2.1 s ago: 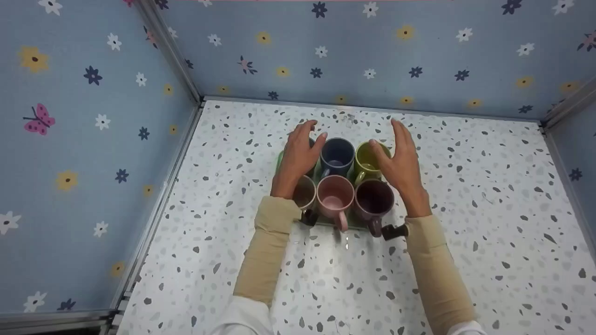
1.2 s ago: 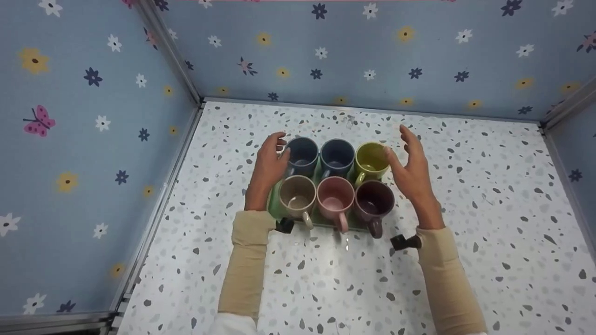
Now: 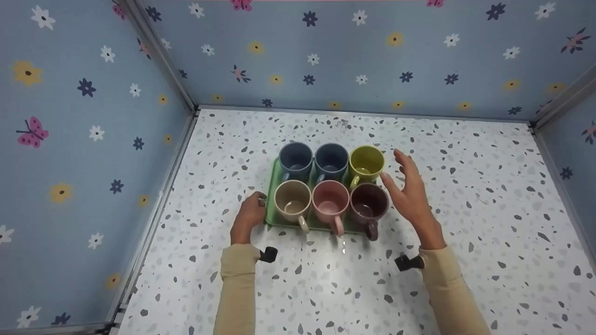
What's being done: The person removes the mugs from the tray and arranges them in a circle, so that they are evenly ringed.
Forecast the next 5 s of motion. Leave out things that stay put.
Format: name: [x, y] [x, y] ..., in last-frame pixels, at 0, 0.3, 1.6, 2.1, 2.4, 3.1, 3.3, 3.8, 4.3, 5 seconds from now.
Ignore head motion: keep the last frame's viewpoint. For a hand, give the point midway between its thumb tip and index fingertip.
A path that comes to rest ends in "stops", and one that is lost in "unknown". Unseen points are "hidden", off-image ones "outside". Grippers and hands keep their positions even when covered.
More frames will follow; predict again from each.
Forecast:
dark maroon mug: [369, 204] [369, 204] [368, 202] [369, 202] [369, 202] [376, 199] [381, 196] [407, 178] [428, 172] [443, 171]
right hand: [382, 158] [375, 169] [361, 195] [359, 195] [360, 195] [367, 191] [372, 189] [403, 170] [425, 161] [441, 158]

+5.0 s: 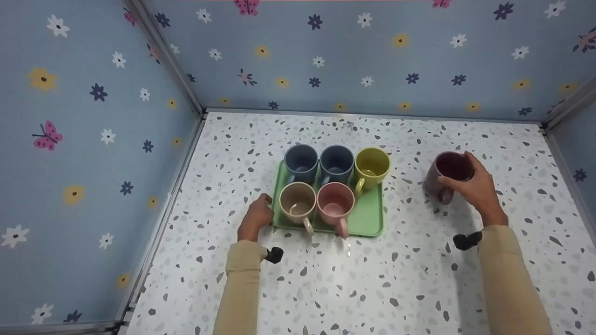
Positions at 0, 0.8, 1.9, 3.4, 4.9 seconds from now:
yellow mug: [372, 167] [372, 167] [372, 167] [372, 166] [387, 166]
right hand: [448, 160] [450, 158] [450, 148] [370, 158] [384, 158]

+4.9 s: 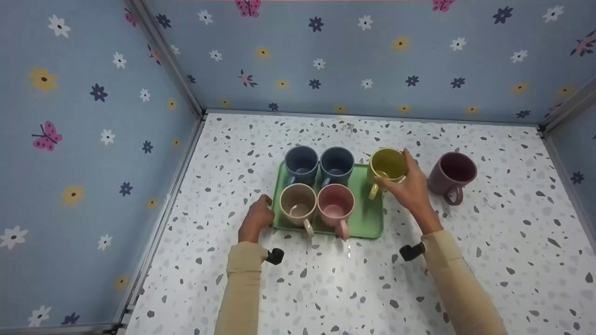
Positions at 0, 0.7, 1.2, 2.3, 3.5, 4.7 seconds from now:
yellow mug: [387, 167] [414, 181] [433, 190] [454, 204] [469, 207] [476, 207]
right hand: [384, 160] [412, 173] [431, 184] [451, 196] [472, 197] [479, 196]

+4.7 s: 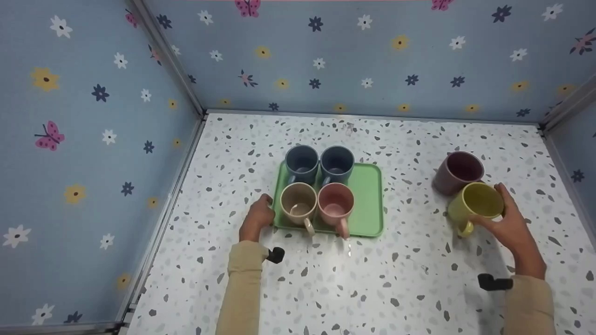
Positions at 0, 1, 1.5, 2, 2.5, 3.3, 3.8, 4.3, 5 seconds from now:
pink mug: [335, 203] [335, 203] [335, 203] [335, 203] [335, 203] [335, 203] [335, 203] [338, 204] [363, 202]
right hand: [479, 195] [436, 178] [404, 178] [388, 177] [371, 182] [338, 199] [329, 195] [330, 196] [357, 192]

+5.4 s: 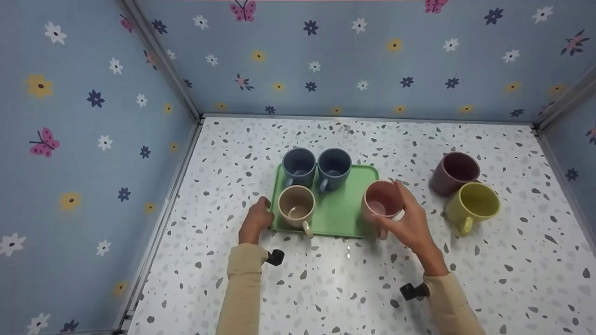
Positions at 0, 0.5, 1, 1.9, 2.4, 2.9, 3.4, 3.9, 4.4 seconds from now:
pink mug: [382, 203] [406, 205] [423, 211] [435, 219] [440, 221] stops
right hand: [378, 193] [403, 196] [420, 202] [430, 208] [432, 212] [434, 213] [436, 214] stops

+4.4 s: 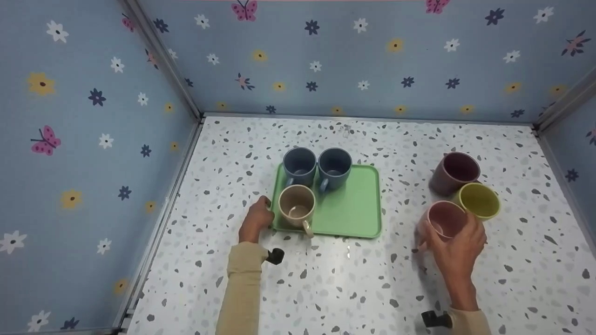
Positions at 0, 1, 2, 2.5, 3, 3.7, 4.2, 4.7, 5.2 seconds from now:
beige mug: [296, 205] [296, 205] [296, 205] [296, 205] [296, 205] [296, 204] [297, 205] [302, 207] [320, 211]
right hand: [440, 213] [409, 194] [337, 190] [313, 196] [296, 194] [290, 197] [290, 198] [294, 202] [311, 205]

